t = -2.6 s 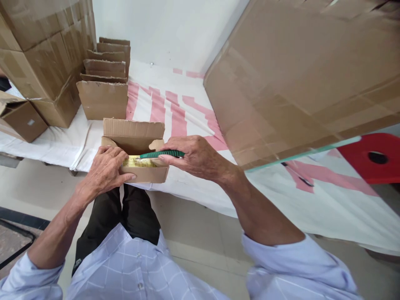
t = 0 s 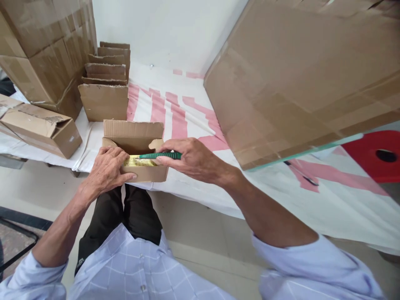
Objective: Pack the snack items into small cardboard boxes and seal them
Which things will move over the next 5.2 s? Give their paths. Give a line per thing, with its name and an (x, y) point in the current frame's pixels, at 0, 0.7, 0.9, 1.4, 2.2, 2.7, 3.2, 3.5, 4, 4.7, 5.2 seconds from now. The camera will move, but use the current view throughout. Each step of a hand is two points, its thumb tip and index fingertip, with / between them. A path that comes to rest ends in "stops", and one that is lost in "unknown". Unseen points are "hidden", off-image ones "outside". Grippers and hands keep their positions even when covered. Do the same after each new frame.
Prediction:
green utility knife: (160, 156) (176, 171) stops
small open cardboard box: (134, 152) (135, 157) (135, 159) (134, 159) (133, 163) (136, 161) (136, 161) (136, 161) (136, 161) (136, 161) (142, 160)
yellow snack box: (141, 162) (141, 162) (136, 162) (132, 152) (158, 132) (135, 131) (131, 112) (129, 115) (127, 98) (123, 43) (109, 110)
left hand: (134, 176)/(127, 164) (123, 159)/(127, 162) (125, 161)/(128, 159) (128, 164)/(124, 138) (114, 158)/(108, 129) (118, 132)/(115, 114) (118, 107)/(112, 106) (122, 112)/(116, 115) (109, 101)/(101, 97) (107, 80)/(97, 65) (111, 121)/(99, 117)
right hand: (159, 156)/(156, 157) (172, 150)/(172, 148) (146, 158)/(143, 157) (138, 156)/(132, 150) (177, 124)/(172, 117) (155, 112)/(152, 107) (143, 109)/(145, 103) (141, 110)/(142, 105) (165, 75)/(147, 84) (144, 99)/(152, 65) (151, 140)/(147, 138)

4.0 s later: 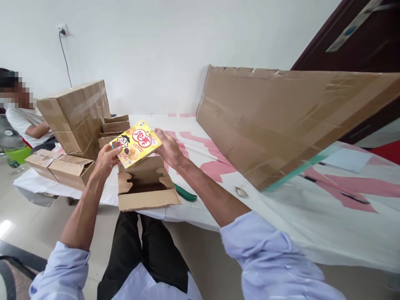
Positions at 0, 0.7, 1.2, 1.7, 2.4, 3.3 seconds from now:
small open cardboard box: (148, 186) (148, 186) (153, 188) (156, 176) (141, 177) (145, 177)
yellow snack box: (136, 144) (131, 120) (124, 151) (123, 152) (119, 155) (119, 155)
left hand: (124, 147)/(119, 144) (123, 138)/(117, 130) (126, 159)/(117, 156) unknown
right hand: (156, 131)/(148, 134) (146, 145)/(149, 125) (159, 171)/(156, 169) (166, 165)/(165, 165) (157, 160)/(152, 159) (149, 174)/(148, 180)

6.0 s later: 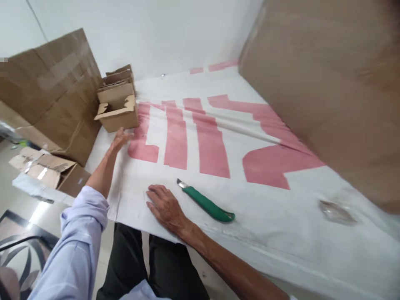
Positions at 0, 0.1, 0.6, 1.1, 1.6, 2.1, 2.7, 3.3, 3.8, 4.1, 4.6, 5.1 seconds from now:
small taped cardboard box: (62, 176) (62, 176) (69, 180) (97, 186) (127, 193) (155, 192) (153, 194) (159, 196) (163, 197) (164, 199) stops
small white sticker: hidden hidden hidden hidden hidden (120, 199) (132, 223) (142, 223) (149, 224) stops
left hand: (140, 131)/(137, 127) (138, 142)/(134, 136) (43, 173)/(32, 167) (77, 185)/(66, 175) (98, 226)/(102, 190) (118, 243)/(105, 189) (152, 252)/(128, 202) (155, 252)/(130, 207) (159, 254)/(135, 210) (159, 255)/(136, 211) (160, 255)/(138, 210) (157, 251)/(138, 211)
right hand: (151, 201)/(146, 196) (151, 202)/(146, 197) (149, 206)/(146, 202) (149, 206)/(146, 202) (150, 225)/(149, 198) (193, 203)/(190, 192) (141, 230)/(134, 218) (147, 226)/(143, 221) (152, 224)/(148, 218) (155, 225)/(150, 220) (156, 223)/(151, 219) (152, 229)/(149, 225)

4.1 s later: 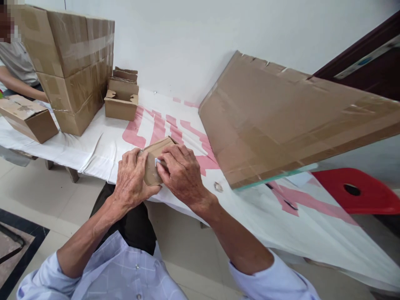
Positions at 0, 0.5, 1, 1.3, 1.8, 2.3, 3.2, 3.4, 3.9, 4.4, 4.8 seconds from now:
right hand: (160, 161)/(156, 161) (161, 160)/(157, 160) (159, 161)/(156, 162) (159, 161)/(156, 162) (161, 163)/(157, 164) (163, 159)/(160, 165) (165, 160)/(162, 162) (165, 162)/(162, 167) (166, 160)/(165, 165) stops

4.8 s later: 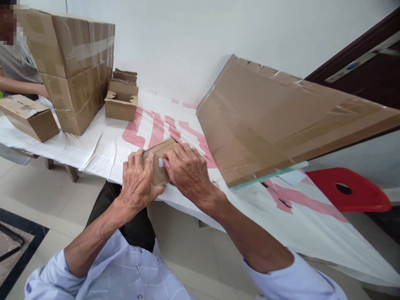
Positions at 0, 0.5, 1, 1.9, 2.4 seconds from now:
small taped cardboard box: (160, 163) (161, 162) (161, 163) (160, 159) (147, 155)
small white sticker: (161, 163) (163, 163) (162, 163) (161, 163) (235, 143)
left hand: (157, 184)/(155, 155) (157, 185)/(155, 156) (157, 184)/(156, 156) (155, 182)/(153, 154) (135, 170)/(129, 142)
right hand: (167, 157)/(164, 161) (167, 157)/(166, 162) (167, 159)/(164, 159) (164, 158)/(161, 162) (238, 140)/(237, 148)

